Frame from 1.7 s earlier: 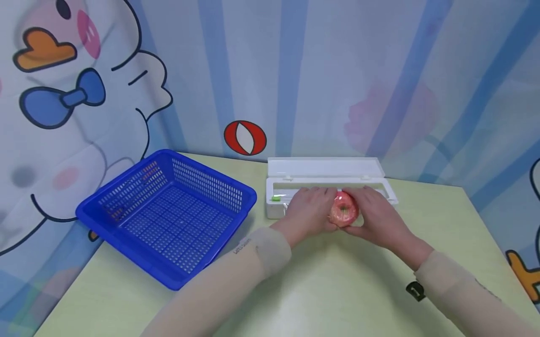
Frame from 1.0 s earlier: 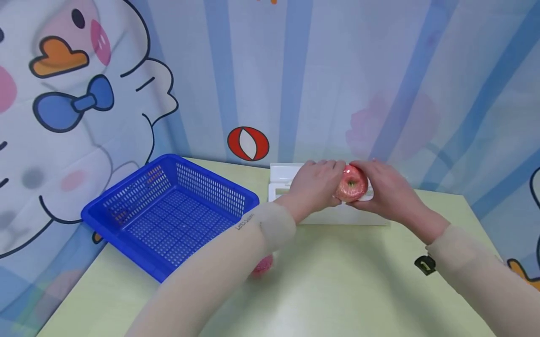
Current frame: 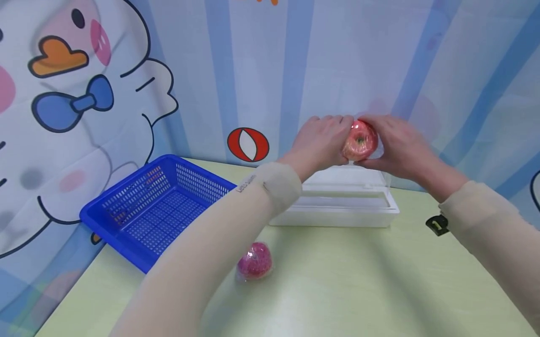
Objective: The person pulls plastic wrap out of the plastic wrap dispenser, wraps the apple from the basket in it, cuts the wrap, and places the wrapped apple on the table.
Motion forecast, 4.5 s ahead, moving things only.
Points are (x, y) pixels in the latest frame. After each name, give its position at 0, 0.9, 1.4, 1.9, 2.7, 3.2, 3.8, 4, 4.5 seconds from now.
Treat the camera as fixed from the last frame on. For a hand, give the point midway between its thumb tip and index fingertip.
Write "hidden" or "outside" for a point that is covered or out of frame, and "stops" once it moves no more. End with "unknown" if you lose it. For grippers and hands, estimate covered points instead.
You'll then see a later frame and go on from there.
red apple: (359, 140) (373, 147) (373, 215) (357, 249) (343, 252) (339, 251) stops
clear plastic wrap sheet: (355, 146) (367, 155) (366, 223) (350, 249) (327, 251) (323, 248) stops
left hand: (342, 147) (352, 156) (350, 216) (335, 244) (302, 249) (291, 246) (303, 237) (298, 233) (283, 229)
right hand: (351, 147) (363, 155) (361, 214) (350, 245) (337, 250) (333, 249) stops

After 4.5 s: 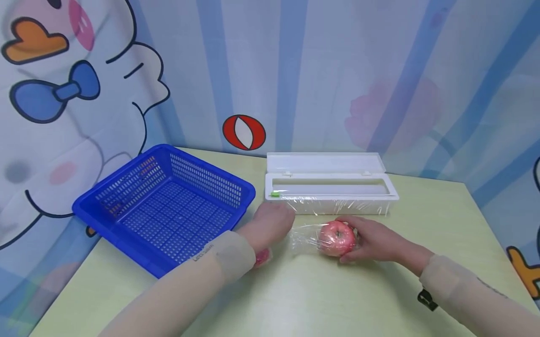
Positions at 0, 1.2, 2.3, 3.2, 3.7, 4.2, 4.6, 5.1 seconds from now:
clear plastic wrap sheet: (324, 234) (351, 231) (331, 230) stops
left hand: (282, 218) (329, 228) (278, 190) (276, 193) stops
right hand: (331, 236) (357, 235) (304, 191) (281, 189) (276, 189) (274, 191) stops

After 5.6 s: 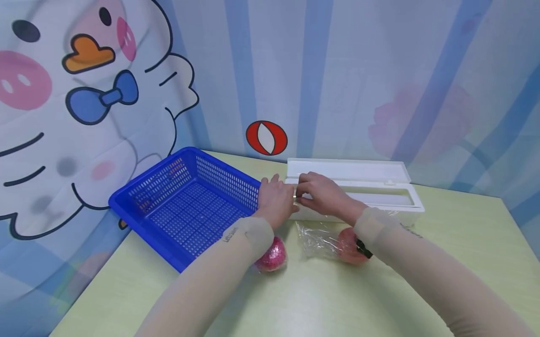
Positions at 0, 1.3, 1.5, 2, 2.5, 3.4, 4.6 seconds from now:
clear plastic wrap sheet: (333, 242) (333, 242) (333, 242) (333, 242) (333, 242) (358, 232) (355, 236)
left hand: (292, 198) (291, 201) (292, 201) (291, 201) (292, 201) (298, 207) (304, 230)
right hand: (295, 197) (366, 204) (382, 205) (404, 206) (392, 207) (391, 214) (397, 249)

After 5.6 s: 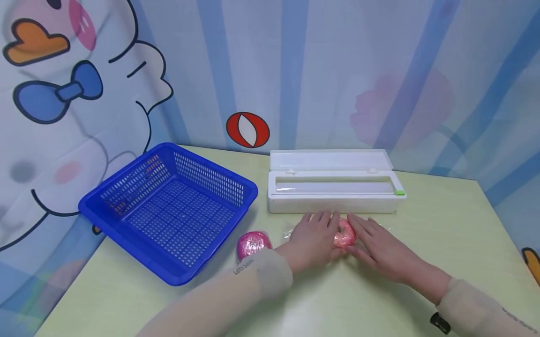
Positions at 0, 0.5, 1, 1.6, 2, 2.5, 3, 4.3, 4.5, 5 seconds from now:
red apple: (341, 234) (341, 235) (341, 226) (339, 214) (342, 210) (336, 209) (340, 213) (342, 221) (343, 219) (345, 207)
clear plastic wrap sheet: (342, 233) (342, 234) (340, 228) (338, 216) (342, 213) (336, 211) (340, 215) (341, 221) (341, 219) (343, 208)
left hand: (335, 227) (336, 229) (332, 225) (330, 213) (333, 210) (329, 207) (332, 210) (334, 217) (334, 213) (330, 205)
right hand: (341, 227) (341, 225) (341, 215) (346, 202) (352, 198) (363, 201) (353, 200) (343, 209) (342, 208) (347, 200)

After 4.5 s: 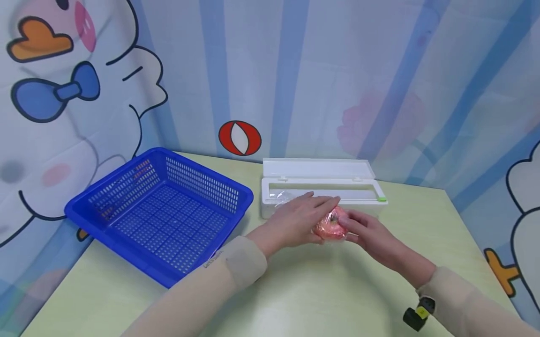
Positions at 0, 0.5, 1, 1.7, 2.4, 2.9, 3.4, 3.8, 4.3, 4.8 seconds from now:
red apple: (332, 223) (333, 212) (333, 207) (331, 207) (328, 209) (325, 208) (322, 208) (319, 206) (313, 211) hidden
clear plastic wrap sheet: (330, 223) (332, 213) (331, 208) (329, 209) (326, 210) (323, 210) (320, 209) (317, 207) (312, 212) hidden
left hand: (325, 217) (322, 208) (319, 200) (317, 190) (315, 196) (313, 196) (301, 193) (299, 192) (295, 195) unknown
right hand: (332, 212) (336, 205) (333, 199) (334, 198) (331, 198) (320, 205) (317, 207) (314, 204) (311, 207) unknown

